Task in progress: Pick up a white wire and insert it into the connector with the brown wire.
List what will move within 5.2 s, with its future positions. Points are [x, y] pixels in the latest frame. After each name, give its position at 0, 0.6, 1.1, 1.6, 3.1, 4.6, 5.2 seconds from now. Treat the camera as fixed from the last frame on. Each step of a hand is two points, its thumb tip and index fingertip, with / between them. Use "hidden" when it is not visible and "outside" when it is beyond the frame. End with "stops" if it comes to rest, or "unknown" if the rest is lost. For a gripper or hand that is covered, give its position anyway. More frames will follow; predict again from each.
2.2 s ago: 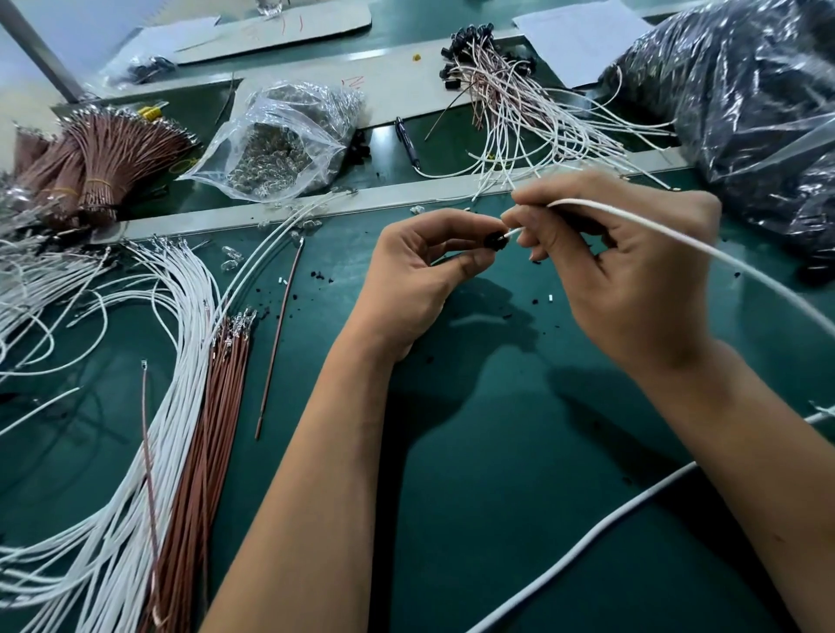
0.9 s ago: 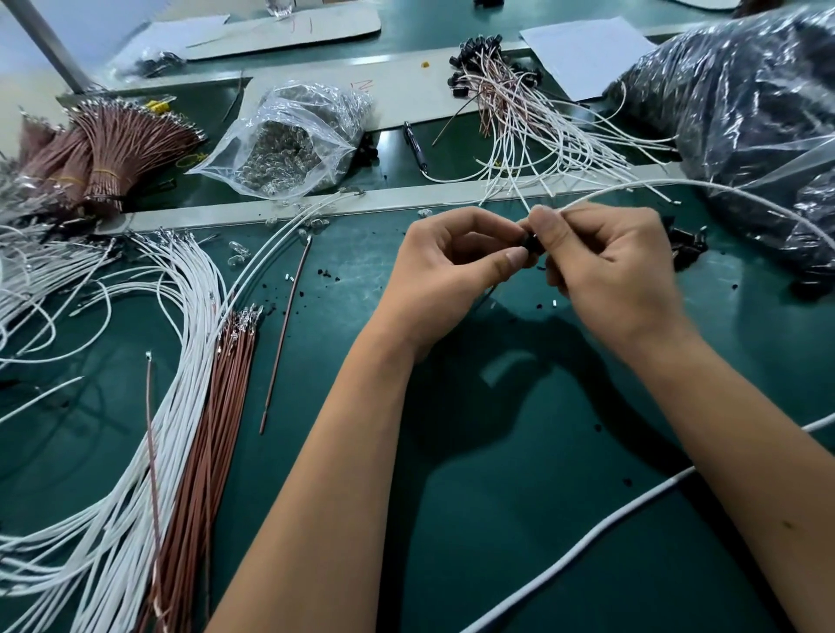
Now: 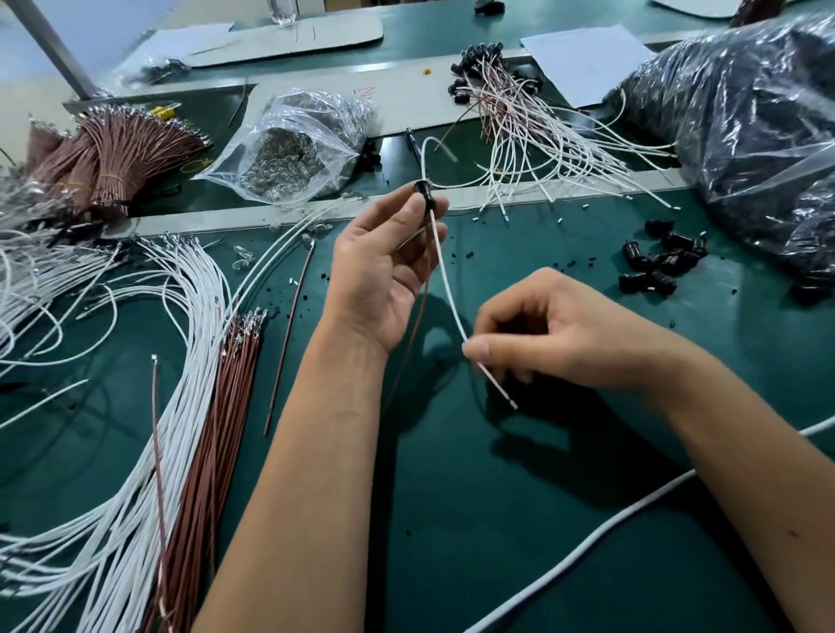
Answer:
black connector: [424, 193] [470, 223] [490, 232] [500, 234] [494, 234] [500, 233] [504, 237]
white wire: [428, 141] [480, 425] [480, 489] [495, 484] [487, 499] [487, 488] [484, 478]
brown wire: [419, 313] [441, 338] [450, 345] [457, 340] [468, 352] [476, 351] [444, 340]
left hand: [424, 209]/[428, 195] [464, 237]/[469, 222] [483, 246]/[489, 224] [506, 268]/[494, 235] [503, 263]/[491, 242] [509, 260]/[492, 238] [517, 269]/[508, 234]
right hand: [463, 350]/[493, 371] [472, 286]/[480, 321] [481, 292]/[494, 319] [495, 263]/[503, 269] [506, 277]/[501, 290] [504, 264]/[508, 271] [502, 266]/[502, 253]

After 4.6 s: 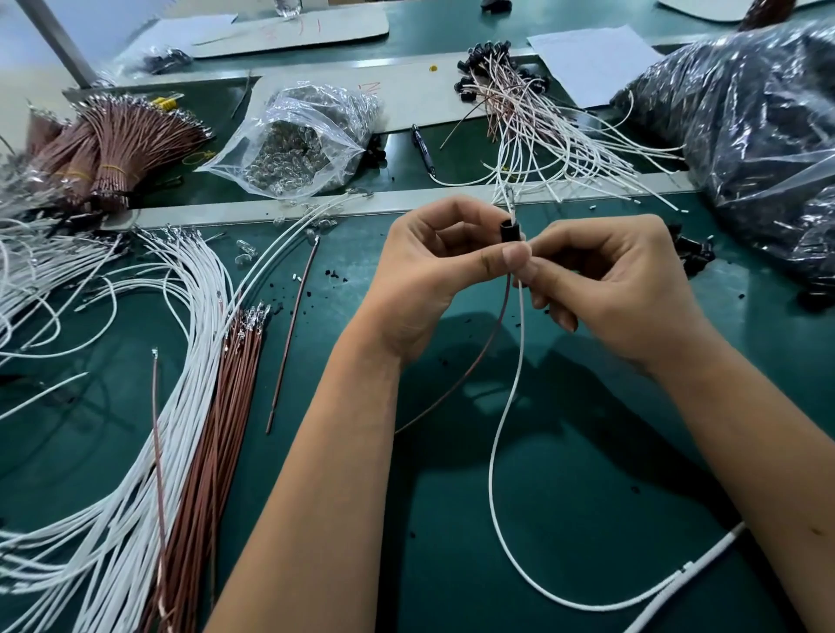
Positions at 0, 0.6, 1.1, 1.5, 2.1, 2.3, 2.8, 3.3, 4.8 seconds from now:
white wire: [492, 489] [490, 479] [490, 476] [492, 475] [494, 473] [495, 476] [495, 478] [494, 477] [496, 490]
brown wire: [483, 351] [452, 340] [451, 331] [452, 330] [463, 319] [463, 317] [477, 311] [480, 332] [480, 317]
left hand: [518, 260]/[502, 237] [528, 269]/[520, 233] [520, 274]/[523, 237] [520, 275]/[526, 239] [523, 264]/[517, 224] [524, 270]/[523, 237] [530, 267]/[530, 232] [526, 265]/[515, 229] [529, 266]/[526, 226]
right hand: [512, 264]/[517, 271] [511, 266]/[512, 253] [514, 263]/[508, 256] [515, 259]/[513, 256] [515, 247]/[515, 238] [520, 247]/[520, 246] [521, 246]/[531, 259] [523, 249]/[527, 248] [502, 260]/[516, 281]

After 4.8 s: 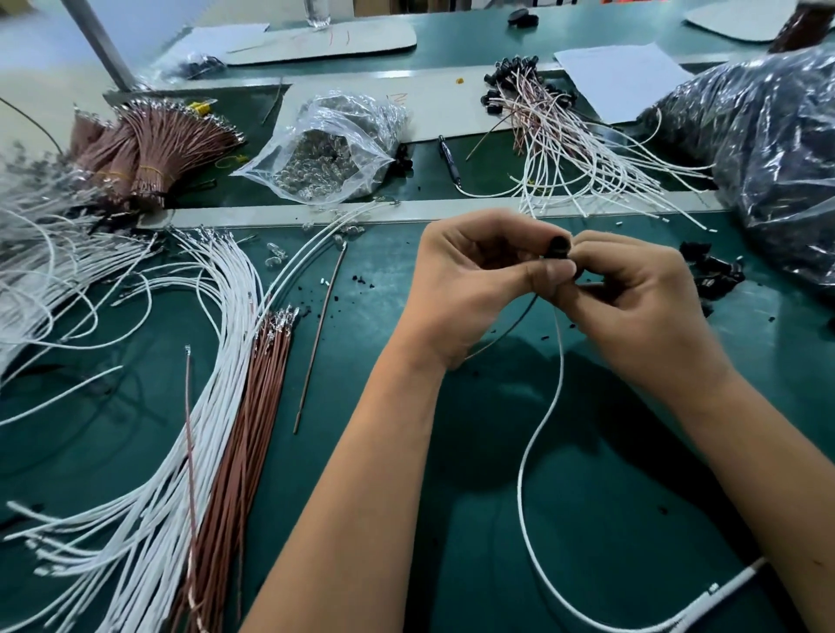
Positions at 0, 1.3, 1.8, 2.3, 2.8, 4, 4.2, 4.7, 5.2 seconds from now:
black connector: [557, 248] [460, 232] [512, 255] [520, 250] [520, 266] [534, 282] [535, 286] [534, 273] [530, 276]
white wire: [521, 502] [426, 478] [412, 499] [418, 478] [413, 493] [414, 551] [409, 561] [428, 392] [436, 381]
brown wire: [509, 329] [326, 420] hidden hidden hidden [346, 406] [342, 400] hidden hidden
small clear bulb: hidden [495, 259] [536, 270] [542, 249] hidden hidden hidden [547, 265] [544, 270]
left hand: [560, 281]/[559, 241] [467, 245]/[463, 235] [519, 275]/[517, 258] [529, 275]/[528, 243] [527, 290]/[523, 264] [538, 299]/[534, 281] [536, 304]/[532, 287] [535, 297]/[537, 271] [532, 296]/[528, 275]
right hand: [533, 274]/[545, 295] [503, 264]/[512, 272] [542, 273]/[551, 270] [555, 246]/[556, 252] [541, 256]/[547, 269] [544, 276]/[552, 289] [545, 281]/[561, 296] [551, 270]/[552, 272] [548, 273]/[548, 280]

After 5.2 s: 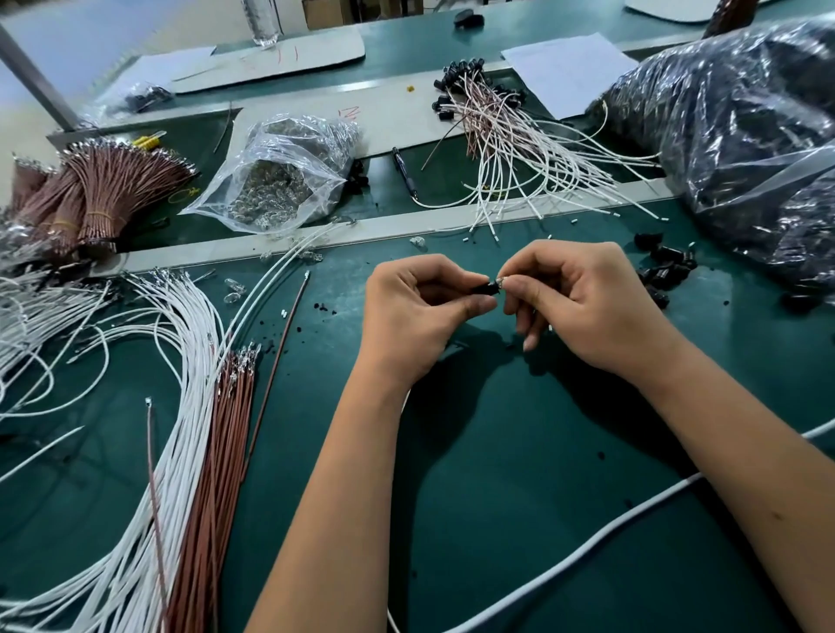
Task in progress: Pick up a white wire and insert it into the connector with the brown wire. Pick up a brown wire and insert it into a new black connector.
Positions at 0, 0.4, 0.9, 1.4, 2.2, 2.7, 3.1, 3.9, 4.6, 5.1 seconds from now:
black connector: [485, 288] [482, 288] [487, 279] [490, 278] [491, 292] [495, 279] [494, 279] [424, 32] [457, 51] hidden
white wire: [404, 405] [405, 411] [399, 431] [392, 451] [391, 431] [400, 418] [404, 410] [538, 270] hidden hidden
brown wire: hidden hidden [324, 446] hidden hidden hidden hidden [473, 109] hidden hidden
left hand: [490, 308]/[483, 288] [491, 310]/[475, 292] [502, 297]/[485, 278] [483, 296]/[476, 283] [485, 312]/[478, 293] [491, 303]/[482, 288] [493, 300]/[481, 286] [438, 84]/[453, 105] [644, 268]/[613, 253] [441, 238]/[440, 241]
right hand: [504, 283]/[505, 290] [503, 286]/[501, 286] [505, 273]/[499, 275] [506, 273]/[501, 270] [502, 293]/[508, 291] [507, 266]/[509, 281] [505, 265]/[512, 286] [491, 135]/[482, 150] [554, 121]/[562, 128] [458, 267]/[475, 286]

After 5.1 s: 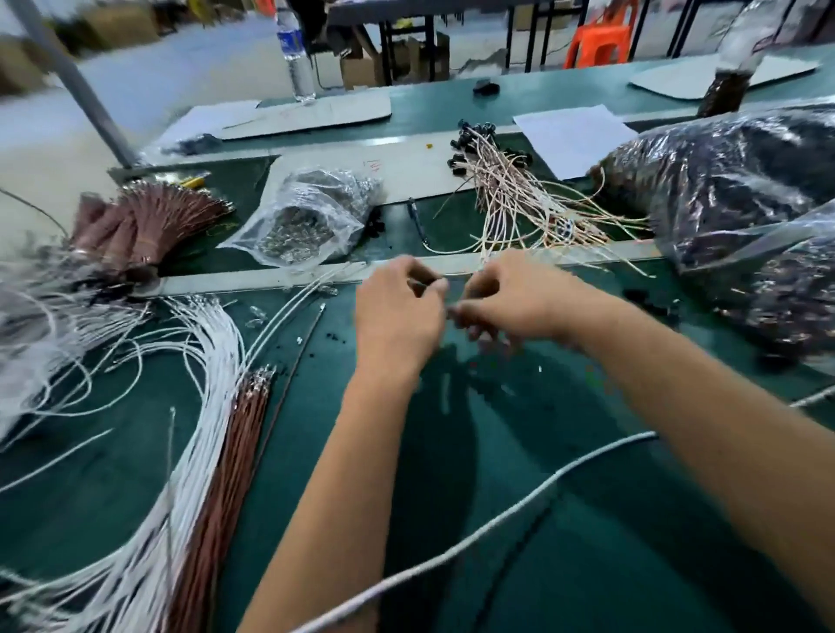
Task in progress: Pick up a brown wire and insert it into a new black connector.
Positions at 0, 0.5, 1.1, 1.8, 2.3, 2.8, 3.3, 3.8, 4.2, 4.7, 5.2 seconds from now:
black connector: [420, 287] [219, 361] [329, 336] [457, 307] [456, 316] [465, 317] [483, 315] [488, 313] [465, 295] [457, 292] [449, 289]
brown wire: [287, 382] [299, 436] [466, 276] [552, 262] [605, 276] [605, 298] [605, 293] [569, 278] [455, 252] [405, 270] [462, 353]
left hand: [442, 284]/[440, 286] [238, 359]/[228, 355] [460, 324]/[448, 319] [475, 318]/[462, 308] [469, 329]/[457, 316] [473, 331]/[458, 311] [485, 329]/[482, 314] [489, 325]/[477, 306] [473, 305]/[456, 280] [427, 277]/[422, 279] [464, 300]/[450, 296]
right hand: [455, 310]/[469, 328] [256, 364]/[271, 354] [471, 242]/[464, 250] [507, 288]/[507, 294] [495, 296]/[499, 292] [493, 300]/[500, 297] [491, 305]/[503, 305] [500, 295]/[486, 296] [477, 303]/[477, 297] [462, 353]/[469, 362] [450, 333]/[454, 350]

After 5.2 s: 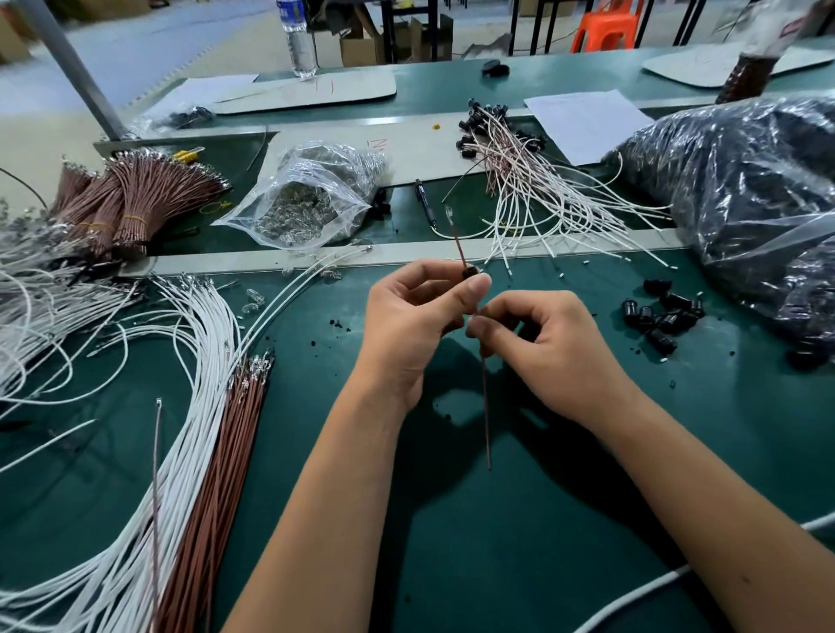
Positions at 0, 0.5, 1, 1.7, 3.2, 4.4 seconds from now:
black connector: [470, 273] [480, 273] [497, 278] [493, 278] [508, 286] [513, 295]
brown wire: [480, 342] [483, 384] [511, 390] [516, 394] [516, 384] [527, 390]
left hand: [487, 285]/[470, 280] [493, 293]/[479, 278] [442, 258]/[475, 273] [496, 302]/[494, 284] [507, 315]/[509, 266] [507, 325]/[507, 282]
right hand: [468, 320]/[473, 339] [479, 310]/[479, 318] [491, 306]/[493, 322] [487, 308]/[500, 332] [495, 300]/[503, 314] [492, 306]/[503, 308]

